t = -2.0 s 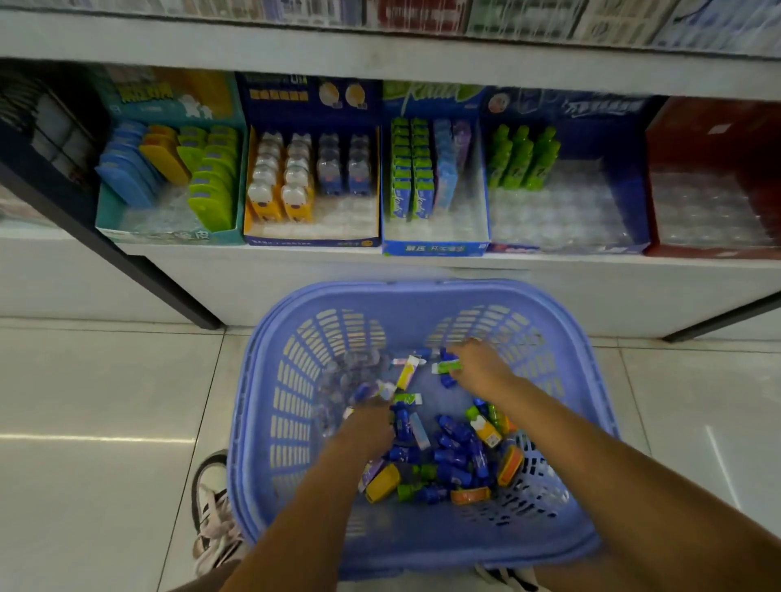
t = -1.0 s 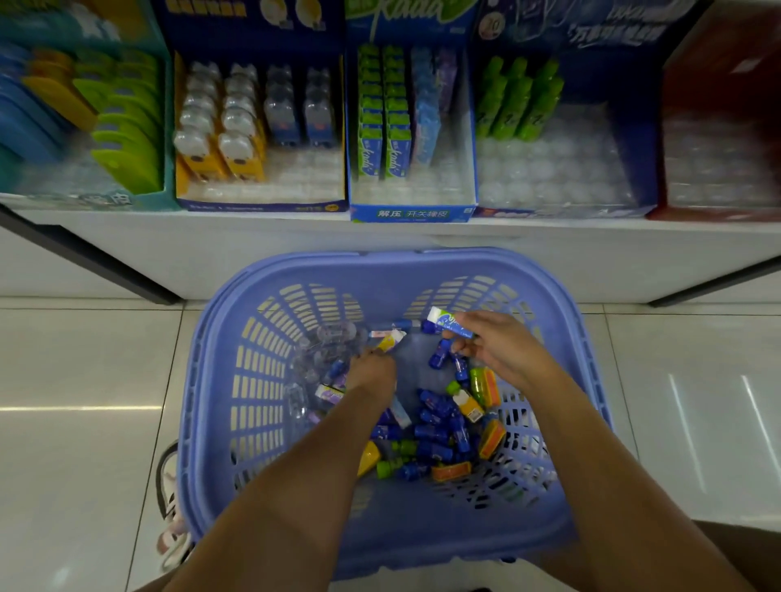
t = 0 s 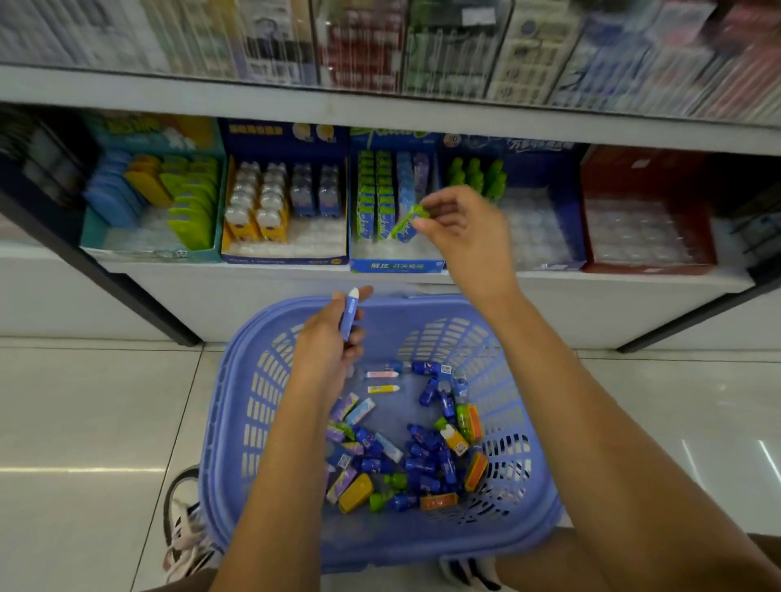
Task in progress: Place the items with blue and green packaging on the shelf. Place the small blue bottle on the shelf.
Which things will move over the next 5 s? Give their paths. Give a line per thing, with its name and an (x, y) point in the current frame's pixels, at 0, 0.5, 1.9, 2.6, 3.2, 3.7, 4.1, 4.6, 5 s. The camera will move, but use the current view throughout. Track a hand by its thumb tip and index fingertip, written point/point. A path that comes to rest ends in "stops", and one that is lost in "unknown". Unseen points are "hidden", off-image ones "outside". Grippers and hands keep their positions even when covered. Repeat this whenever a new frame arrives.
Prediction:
blue and green eraser pack: (408, 222) (367, 228) (365, 234) stops
blue and green eraser pack: (350, 314) (319, 310) (385, 233) stops
small blue bottle: hidden hidden hidden hidden (420, 376) (465, 309) (503, 244) (517, 178) (508, 182)
small blue bottle: hidden hidden hidden hidden (375, 387) (423, 327) (461, 265) (483, 246) (482, 246)
left hand: (342, 293)/(371, 289) (302, 280)/(340, 283) (386, 286)/(371, 244) (366, 438)/(381, 422) (379, 403)/(374, 405) (456, 320)/(466, 334) (490, 260)/(483, 262) (495, 244)/(488, 240) (495, 245)/(490, 247)
right hand: (414, 220)/(422, 206) (367, 225)/(369, 212) (386, 226)/(388, 217) (411, 423)/(417, 407) (424, 366)/(416, 351) (471, 311)/(457, 279) (523, 226)/(526, 218) (522, 164)/(526, 161) (510, 169)/(511, 171)

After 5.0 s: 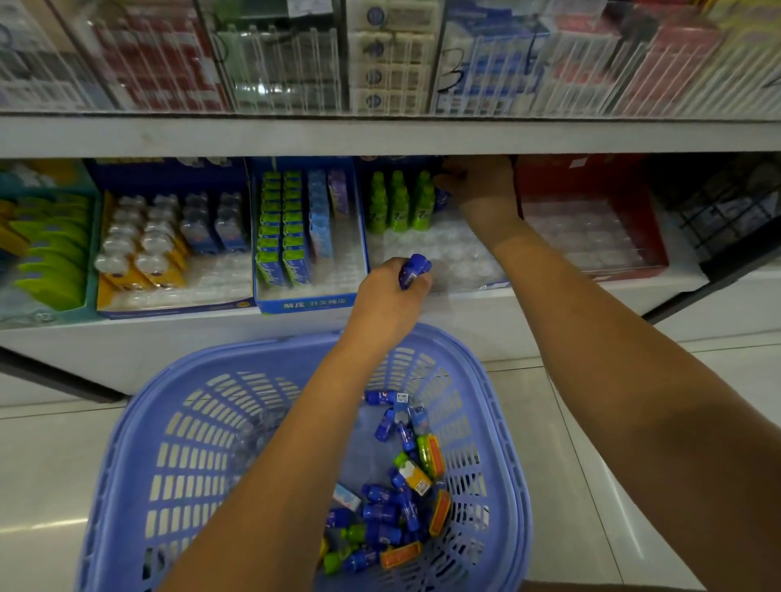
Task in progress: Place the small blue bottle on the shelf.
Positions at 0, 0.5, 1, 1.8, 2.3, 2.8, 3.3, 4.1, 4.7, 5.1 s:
small blue bottle: (414, 270) (407, 268) (409, 232) (428, 226) (447, 205) (463, 189) stops
small blue bottle: (379, 397) (379, 397) (379, 397) (379, 397) (379, 397) (379, 397) (379, 397) (373, 397) (354, 408) (365, 373)
small blue bottle: hidden hidden hidden hidden hidden hidden hidden (323, 440) (311, 444) (341, 416)
left hand: (424, 270)/(422, 270) (407, 257)/(420, 258) (416, 246)/(418, 229) (446, 231)/(413, 213) (439, 297)/(436, 258) (435, 292)/(434, 261) (315, 499)/(320, 454) (314, 447)/(321, 444) (312, 424)/(314, 440) (353, 374)/(362, 398)
right hand: (441, 179)/(443, 180) (450, 193)/(454, 186) (428, 244)/(422, 220) (428, 221)/(437, 203) unknown

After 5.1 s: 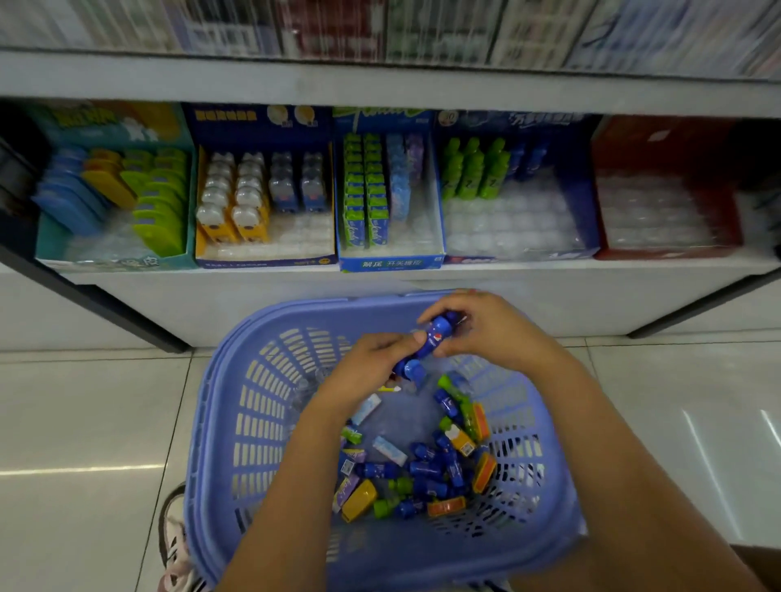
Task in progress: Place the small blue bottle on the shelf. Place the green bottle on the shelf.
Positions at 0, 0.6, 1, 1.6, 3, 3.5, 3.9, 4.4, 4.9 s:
small blue bottle: (438, 331) (580, 169) (555, 160) stops
small blue bottle: (411, 370) (504, 239) (509, 247) (520, 216) (559, 176) stops
small green bottle: hidden hidden hidden hidden hidden hidden hidden (418, 382) (371, 408)
left hand: (425, 332)/(433, 355) (509, 197)/(502, 240) (507, 212)/(498, 245) (507, 227)/(517, 208) (534, 265)/(526, 225) (471, 300)/(474, 294) (358, 459)/(354, 442) (380, 420)/(373, 415) (384, 419)/(373, 433)
right hand: (434, 357)/(420, 324) (586, 155)/(597, 146) (553, 151)/(554, 139) (552, 144)/(557, 158) (554, 167)/(563, 152) (502, 229)/(523, 229) (455, 390)/(439, 370) (414, 380)/(418, 369) (453, 426)/(452, 416)

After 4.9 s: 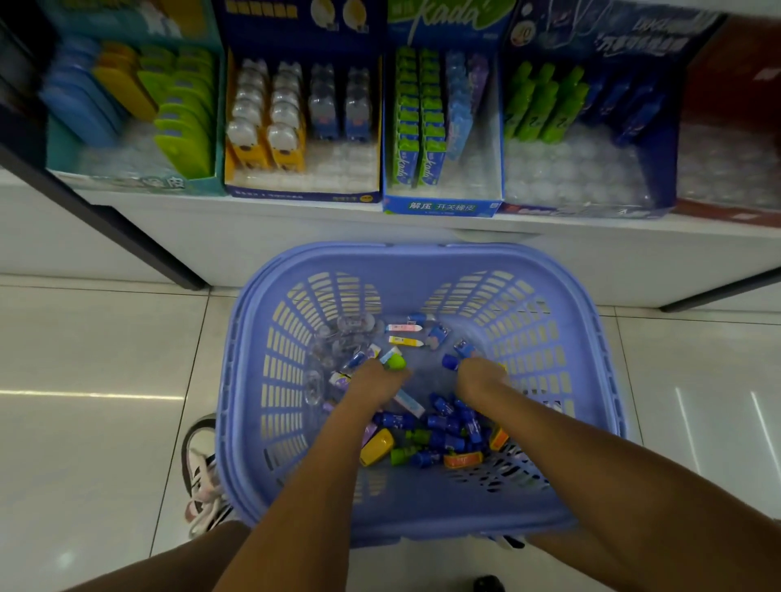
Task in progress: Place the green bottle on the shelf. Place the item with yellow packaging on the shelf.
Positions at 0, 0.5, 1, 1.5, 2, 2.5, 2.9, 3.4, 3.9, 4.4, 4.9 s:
small green bottle: hidden (440, 352) (491, 264) (568, 111) (516, 134) (521, 129) stops
small green bottle: (395, 361) (386, 332) (427, 260) (469, 213) (463, 205) (531, 164) (592, 106) (540, 138) (544, 132) stops
left hand: (407, 373)/(396, 386) (413, 339)/(403, 360) (471, 267)/(479, 273) (484, 176)/(495, 217) (462, 169)/(496, 194) (520, 171)/(537, 164) (568, 182)/(551, 160) (541, 249)/(547, 186) (430, 349)/(427, 350) (392, 409)/(391, 400) (419, 375)/(421, 381)
right hand: (472, 385)/(471, 375) (440, 331)/(438, 338) (493, 278)/(490, 239) (566, 115)/(575, 92) (512, 128)/(520, 100) (566, 152)/(564, 135) (608, 87)/(613, 77) (542, 124)/(546, 104) (484, 304)/(494, 305) (488, 377)/(481, 360) (492, 428)/(496, 418)

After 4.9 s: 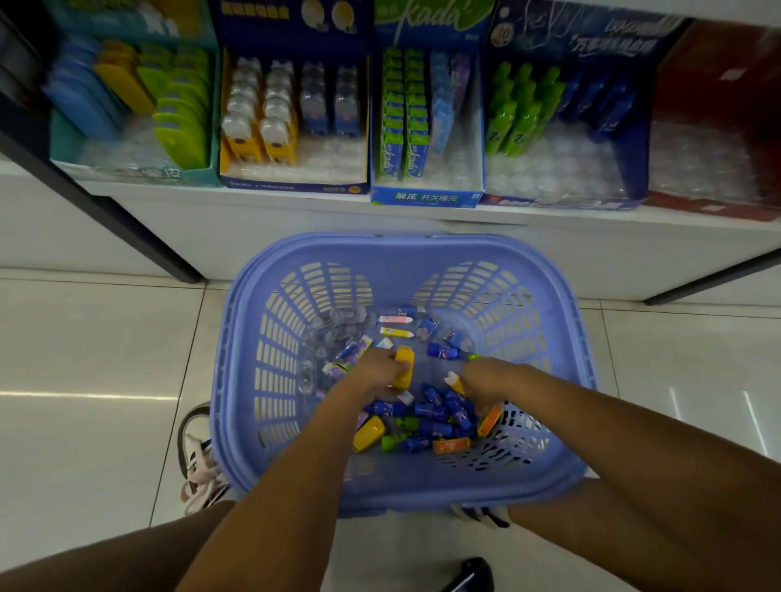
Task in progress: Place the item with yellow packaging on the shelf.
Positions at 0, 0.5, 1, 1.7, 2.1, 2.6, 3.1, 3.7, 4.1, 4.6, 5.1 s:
yellow flat case: (489, 420) (479, 419) (355, 268) (163, 189) (129, 88) (134, 102) (128, 101) (121, 99) stops
yellow flat case: (403, 367) (379, 339) (319, 272) (94, 178) (95, 202) (100, 194) (101, 165) (95, 99) (119, 113) stops
left hand: (408, 363)/(410, 369) (391, 325)/(395, 341) (341, 257)/(343, 278) (117, 154)/(140, 182) (95, 196)/(99, 199) (95, 187)/(109, 193) (111, 174)/(114, 163) (132, 179)/(109, 147) (129, 180)/(105, 145) (132, 181)/(108, 146) (128, 182)/(97, 140)
right hand: (479, 414)/(483, 405) (480, 425)/(494, 414) (335, 278)/(348, 263) (147, 181)/(117, 147) (129, 87)/(121, 62) (122, 88)/(122, 67) (38, 108)/(21, 103) (105, 93)/(83, 65) (133, 102)/(126, 83) (106, 80)/(123, 77) (114, 87)/(115, 58)

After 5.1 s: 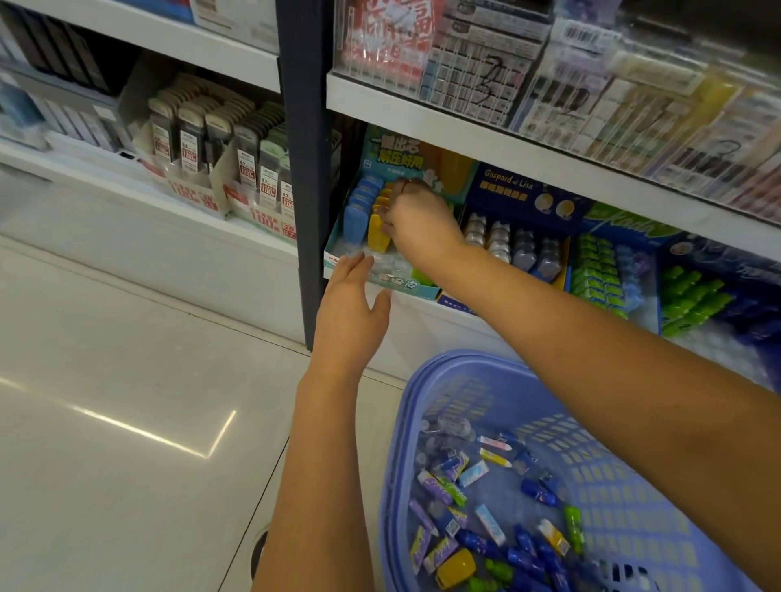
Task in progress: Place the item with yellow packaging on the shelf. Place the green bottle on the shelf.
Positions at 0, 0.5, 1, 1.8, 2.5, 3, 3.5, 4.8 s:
small green bottle: (515, 581) (515, 581) (543, 532) (581, 464) outside (724, 331) hidden (756, 333)
small green bottle: (485, 591) (485, 591) (485, 591) (559, 513) (649, 418) (697, 387) (708, 367) (698, 338)
left hand: (383, 284)/(368, 248) (498, 472)/(490, 482) (455, 557)/(452, 546) (487, 574)/(476, 558) (647, 389)/(660, 411) (697, 376)/(705, 387) (713, 389)/(687, 363) (620, 420)/(614, 411)
right hand: (387, 214)/(390, 194) (527, 472)/(523, 478) (511, 553)/(507, 555) (565, 460)/(554, 445) (778, 356)/(777, 349) (713, 316)/(710, 304) (754, 327)/(739, 326) (676, 368)/(694, 373)

